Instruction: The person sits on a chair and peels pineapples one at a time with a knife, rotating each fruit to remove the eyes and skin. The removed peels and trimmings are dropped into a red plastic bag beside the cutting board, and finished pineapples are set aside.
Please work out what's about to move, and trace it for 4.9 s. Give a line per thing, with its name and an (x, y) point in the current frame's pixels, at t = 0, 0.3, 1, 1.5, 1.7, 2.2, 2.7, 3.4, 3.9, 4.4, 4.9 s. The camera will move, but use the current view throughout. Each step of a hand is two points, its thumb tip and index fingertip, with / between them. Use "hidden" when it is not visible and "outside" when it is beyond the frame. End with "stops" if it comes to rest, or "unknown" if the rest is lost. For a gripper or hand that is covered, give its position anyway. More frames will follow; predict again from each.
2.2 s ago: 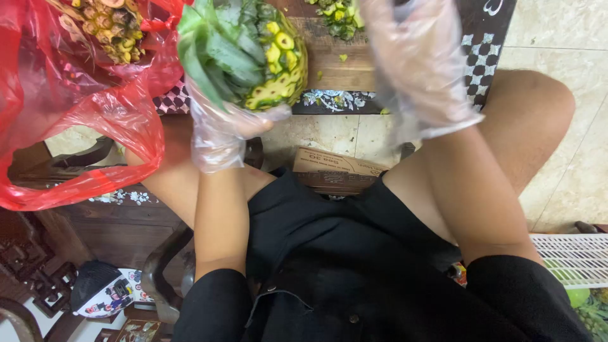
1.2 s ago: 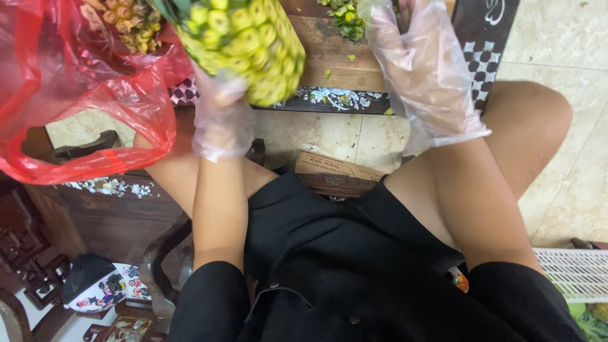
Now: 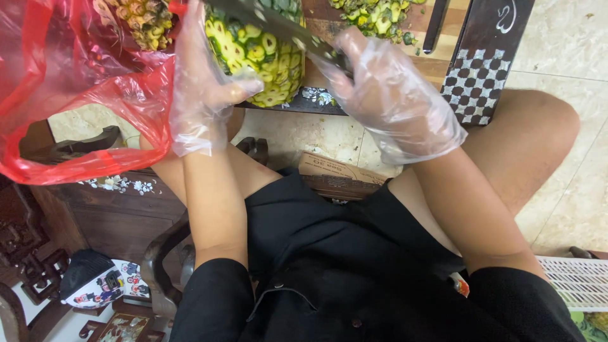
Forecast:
peeled pineapple with leafy crown: (255, 52) (253, 46) (249, 46) (251, 42) (247, 38) (248, 38) (247, 41) (242, 45) (253, 49) (265, 45) (273, 50)
dark-bladed knife: (290, 30) (291, 32) (276, 28) (291, 26) (295, 21) (299, 19) (304, 17) (337, 42) (307, 47) (326, 42) (331, 42)
left hand: (257, 82)/outside (289, 89)/outside (285, 60)/outside (287, 57)/outside (290, 55)/outside (282, 52)/outside (278, 58)/(198, 7) (260, 71)/(181, 10) (288, 78)/(204, 10) (301, 72)/(216, 5) (307, 88)/(225, 13)
right hand: (331, 71)/(344, 57) (319, 75)/(325, 58) (305, 69)/(317, 43) (313, 66)/(326, 40) (311, 55)/(324, 31) (315, 50)/(326, 26) (318, 39)/outside (346, 78)/(355, 91) (320, 88)/(321, 63) (350, 76)/(343, 55) (372, 69)/(378, 56)

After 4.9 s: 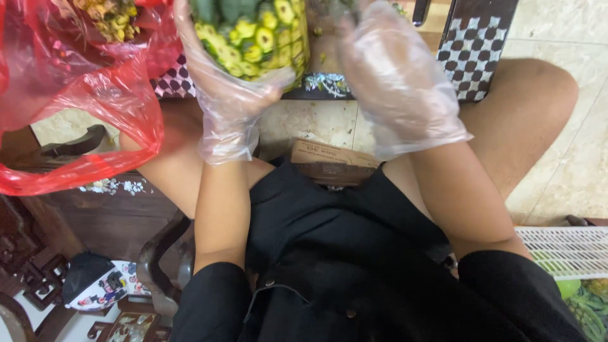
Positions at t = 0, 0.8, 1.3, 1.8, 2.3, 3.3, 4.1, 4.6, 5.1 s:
peeled pineapple with leafy crown: (251, 36) (200, 87) (191, 53) (197, 64) (208, 61) (258, 68) (237, 63) (226, 63) (200, 63)
dark-bladed knife: (313, 24) (323, 24) (322, 15) (315, 27) (299, 31) (327, 35) (317, 31) (263, 79) (306, 43)
left hand: (292, 75)/outside (156, 58)/(221, 5) (175, 31)/outside (188, 39)/(230, 15) (174, 58)/(232, 17) (212, 84)/(225, 19) (200, 71)/(226, 28) (176, 77)/(222, 24) (178, 111)/(238, 23)
right hand: (360, 52)/(365, 37) (329, 67)/(338, 58) (320, 60)/(326, 54) (301, 81)/(305, 71) (283, 111)/(295, 80) (348, 70)/(368, 97) (325, 70)/(326, 65) (323, 106)/(304, 84) (320, 92)/(305, 43)

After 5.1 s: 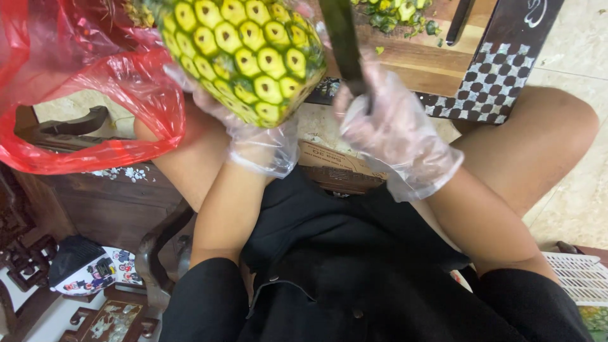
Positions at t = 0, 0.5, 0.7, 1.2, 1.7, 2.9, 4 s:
peeled pineapple with leafy crown: (243, 55) (264, 43) (244, 45) (237, 49) (232, 53) (239, 44) (254, 56)
dark-bladed knife: (344, 46) (331, 30) (317, 33) (316, 37) (298, 35) (311, 36) (334, 24)
left hand: (216, 102)/(285, 18) (253, 80)/(204, 25) (232, 73)/(188, 40) (236, 87)/(182, 53) (237, 89)/(182, 62) (239, 86)/(161, 62) (277, 102)/(227, 53)
right hand: (351, 96)/(342, 45) (302, 72)/outside (291, 77)/outside (350, 85)/(346, 62) (337, 95)/(324, 49) (358, 89)/(342, 55) (358, 64)/(353, 30)

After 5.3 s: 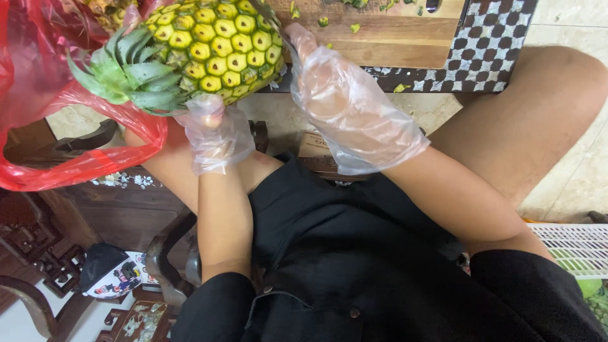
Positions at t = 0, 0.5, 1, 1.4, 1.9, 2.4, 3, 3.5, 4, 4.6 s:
peeled pineapple with leafy crown: (211, 51) (228, 53) (220, 49) (200, 57) (191, 61) (190, 99) (256, 64) (240, 67) (238, 63) (232, 48)
dark-bladed knife: (277, 27) (289, 23) (349, 16) (342, 8) (327, 19) (284, 55) (352, 25) (337, 32) (298, 33) (277, 43)
left hand: (223, 80)/(179, 61) (228, 81)/(183, 57) (215, 85)/(175, 48) (152, 83)/(157, 25) (164, 73)/(192, 21) (164, 80)/(186, 42) (188, 101)/(226, 37) (204, 103)/(217, 49) (186, 90)/(208, 34) (239, 72)/(202, 50)
right hand: (304, 68)/(292, 52) (305, 65)/(301, 30) (375, 34)/(358, 29) (340, 37)/outside (326, 56)/(318, 28) (282, 128)/(280, 113) (311, 75)/(317, 57) (290, 111)/(299, 56) (284, 97)/(291, 32) (306, 89)/(297, 53)

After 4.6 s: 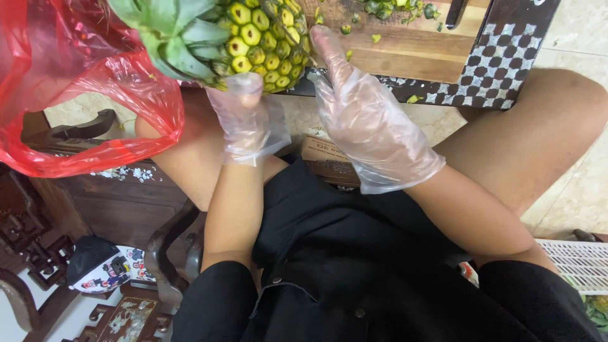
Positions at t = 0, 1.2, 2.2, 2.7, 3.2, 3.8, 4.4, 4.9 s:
peeled pineapple with leafy crown: (249, 44) (255, 51) (196, 41) (193, 39) (201, 37) (228, 34) (308, 74) (358, 77)
dark-bladed knife: (304, 40) (310, 35) (367, 1) hidden hidden outside outside (407, 47)
left hand: (256, 68)/(218, 44) (292, 78)/(230, 41) (179, 90)/(162, 32) (167, 82)/(166, 24) (178, 77)/(166, 24) (201, 68)/(202, 12) (258, 103)/(301, 20) (289, 106)/outside
right hand: (327, 88)/(323, 51) (330, 71)/(324, 19) (366, 31)/outside (403, 33)/outside (422, 24)/outside (427, 14)/outside (413, 103)/(413, 16) (384, 117)/(369, 76)

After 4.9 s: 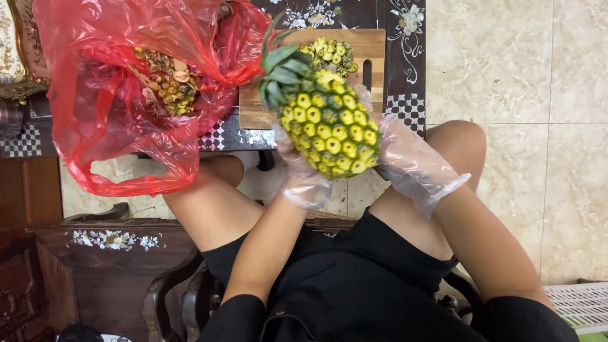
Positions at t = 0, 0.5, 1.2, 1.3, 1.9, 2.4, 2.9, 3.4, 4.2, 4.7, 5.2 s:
peeled pineapple with leafy crown: (327, 122) (314, 101) (254, 77) (243, 81) (198, 138) (180, 131) (190, 129) (200, 125) (196, 131) (210, 127) (226, 139)
dark-bladed knife: (353, 113) (368, 138) (381, 100) (374, 92) (292, 123) (290, 113) (273, 124) (303, 119) (317, 110) (319, 117) (304, 91)
left hand: (293, 132)/(330, 83) (288, 112)/(304, 73) (217, 88)/(251, 49) (206, 98)/(253, 56) (186, 117)/(201, 93) (175, 125)/(188, 99) (205, 160)/(210, 138) (192, 167)/(195, 144) (169, 139)/(166, 110) (174, 140)/(183, 107) (202, 149)/(193, 114)
right hand: (346, 145)/(336, 128) (371, 161)/(358, 126) (400, 159)/(398, 115) (399, 158)/(397, 116) (324, 168)/(326, 151) (311, 145)/(312, 144) (304, 150)/(301, 135) (342, 133)/(331, 115) (357, 121)/(352, 108) (359, 129)/(353, 115) (321, 114)/(318, 94)

